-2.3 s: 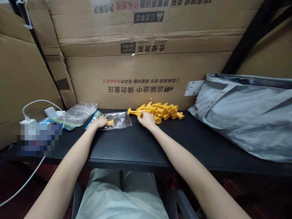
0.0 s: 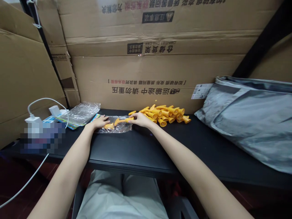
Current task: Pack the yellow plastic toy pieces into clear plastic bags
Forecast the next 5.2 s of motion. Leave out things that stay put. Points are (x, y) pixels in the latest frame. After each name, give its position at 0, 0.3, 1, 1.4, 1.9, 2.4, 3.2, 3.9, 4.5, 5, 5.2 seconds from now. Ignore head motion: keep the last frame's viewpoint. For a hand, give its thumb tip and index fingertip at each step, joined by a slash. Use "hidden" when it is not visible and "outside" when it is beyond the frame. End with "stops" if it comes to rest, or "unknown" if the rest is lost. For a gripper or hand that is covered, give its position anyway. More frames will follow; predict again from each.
clear plastic bag with colorful header: (114, 124) (116, 127) (121, 127) (121, 126) (121, 126) (115, 122) (114, 121) (115, 123) (117, 126) (119, 125) (119, 125)
yellow plastic toy horn: (124, 121) (124, 121) (120, 123) (121, 123) (120, 121) (116, 120) stops
yellow plastic toy horn: (136, 114) (136, 114) (136, 114) (136, 114) (136, 114) (137, 115) (135, 117) (133, 122) (128, 122) (121, 121) (119, 120)
left hand: (110, 121)/(108, 117) (111, 118)/(112, 116) (113, 111)/(119, 113) (116, 114)/(120, 116) (116, 116)/(118, 117) (110, 116)/(110, 115) (110, 115)/(109, 114) (111, 116)/(111, 115) (112, 114)/(114, 117) (111, 112)/(113, 112) (111, 112)/(113, 114)
right hand: (129, 121)/(129, 120) (127, 122)/(129, 120) (123, 123)/(123, 123) (126, 122)/(127, 120) (127, 123)/(126, 124) (142, 122)/(139, 116) (130, 119)/(133, 116) (137, 122)/(136, 124) (130, 123)/(130, 124) (129, 124)/(125, 121) (133, 125)/(130, 124)

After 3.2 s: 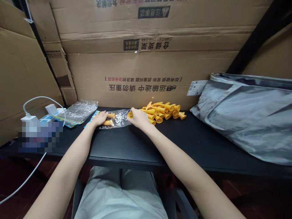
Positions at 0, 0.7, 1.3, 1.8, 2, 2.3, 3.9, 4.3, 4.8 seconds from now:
clear plastic bag with colorful header: (112, 119) (113, 121) (115, 123) (117, 122) (117, 122) (117, 122) hidden (112, 118) (113, 119)
yellow plastic toy horn: (132, 114) (131, 119) (126, 119) (119, 118) (117, 118) (117, 117) (112, 116) (112, 116) hidden
yellow plastic toy horn: hidden hidden (147, 120) (147, 120) (147, 120) (147, 120) (138, 123) (133, 113) (126, 117)
right hand: (127, 116)/(130, 114) (135, 120)/(134, 121) (128, 120)/(128, 121) (127, 121)/(123, 118) (131, 122)/(128, 121) (129, 123)/(126, 122) (141, 121)/(135, 121) (136, 116)/(135, 116) (128, 120)/(128, 119)

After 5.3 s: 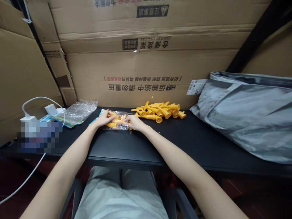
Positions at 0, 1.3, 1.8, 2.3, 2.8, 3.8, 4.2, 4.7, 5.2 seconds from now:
yellow plastic toy horn: (121, 122) hidden (112, 117) (112, 117) (112, 117) hidden hidden hidden hidden
yellow plastic toy horn: (146, 117) (146, 117) (146, 117) (142, 116) (135, 111) (131, 118) (131, 119) (129, 117) (125, 118)
left hand: (115, 115)/(112, 115) (107, 114)/(107, 113) (104, 113)/(104, 112) (102, 113)/(103, 112) (103, 113)/(104, 112) (103, 113)/(104, 112) (103, 113)/(104, 112) (104, 113)/(105, 112) (107, 114)/(107, 113)

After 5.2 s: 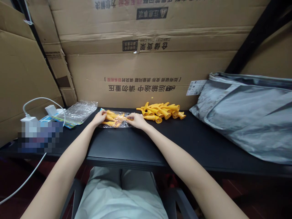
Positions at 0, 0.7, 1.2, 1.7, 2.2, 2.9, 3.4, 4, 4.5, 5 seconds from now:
clear plastic bag with colorful header: (115, 119) (115, 120) (115, 120) (116, 119) (117, 120) (118, 120) (116, 120) (113, 118) (111, 121) (116, 125)
yellow plastic toy horn: (125, 119) (118, 119) (117, 120) hidden hidden hidden hidden hidden hidden hidden
left hand: (107, 115)/(107, 113) (111, 112)/(109, 113) (109, 109)/(109, 112) (104, 107)/(106, 112) (107, 109)/(109, 112) (110, 112)/(110, 114) unknown
right hand: (126, 121)/(125, 118) (123, 120)/(120, 116) (125, 121)/(125, 121) (124, 121)/(127, 119) (125, 119)/(130, 117) (128, 123)/(130, 126) (126, 124)/(127, 127) (128, 116)/(125, 120) (132, 115)/(132, 117) (128, 117)/(132, 122)

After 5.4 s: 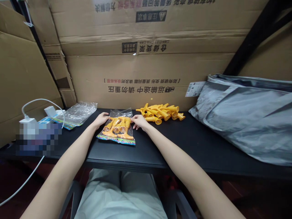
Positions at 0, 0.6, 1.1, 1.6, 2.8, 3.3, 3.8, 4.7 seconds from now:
clear plastic bag with colorful header: (118, 127) (119, 130) (119, 131) (119, 132) (119, 132) (123, 138) (121, 137) (174, 94)
left hand: (110, 117)/(109, 114) (108, 117)/(106, 116) (112, 116)/(110, 117) (110, 119)/(109, 117) (104, 121)/(107, 122) (111, 122)/(114, 125) (112, 119)/(115, 123) (111, 114)/(113, 113)
right hand: (130, 119)/(132, 120) (129, 119)/(130, 120) (129, 118)/(131, 119) (130, 120)/(129, 118) (138, 115)/(135, 116) (132, 112)/(133, 114) (122, 122)/(122, 121) (184, 91)/(184, 95)

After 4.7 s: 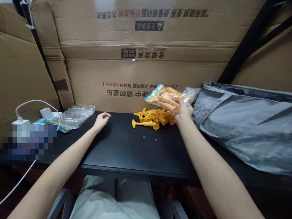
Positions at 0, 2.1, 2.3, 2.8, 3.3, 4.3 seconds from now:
clear plastic bag with colorful header: (171, 99) (176, 119) (175, 119) (175, 119) (178, 121) (178, 121)
left hand: (109, 118)/(111, 117) (112, 122)/(114, 122) (111, 122)/(113, 122) (111, 122)/(113, 122) (93, 120)/(91, 116) (83, 120)/(85, 115)
right hand: (181, 96)/(181, 100) (172, 115)/(186, 118) (173, 118)/(187, 118) (172, 117)/(179, 117) (169, 111)/(174, 107) (134, 125)/(132, 122)

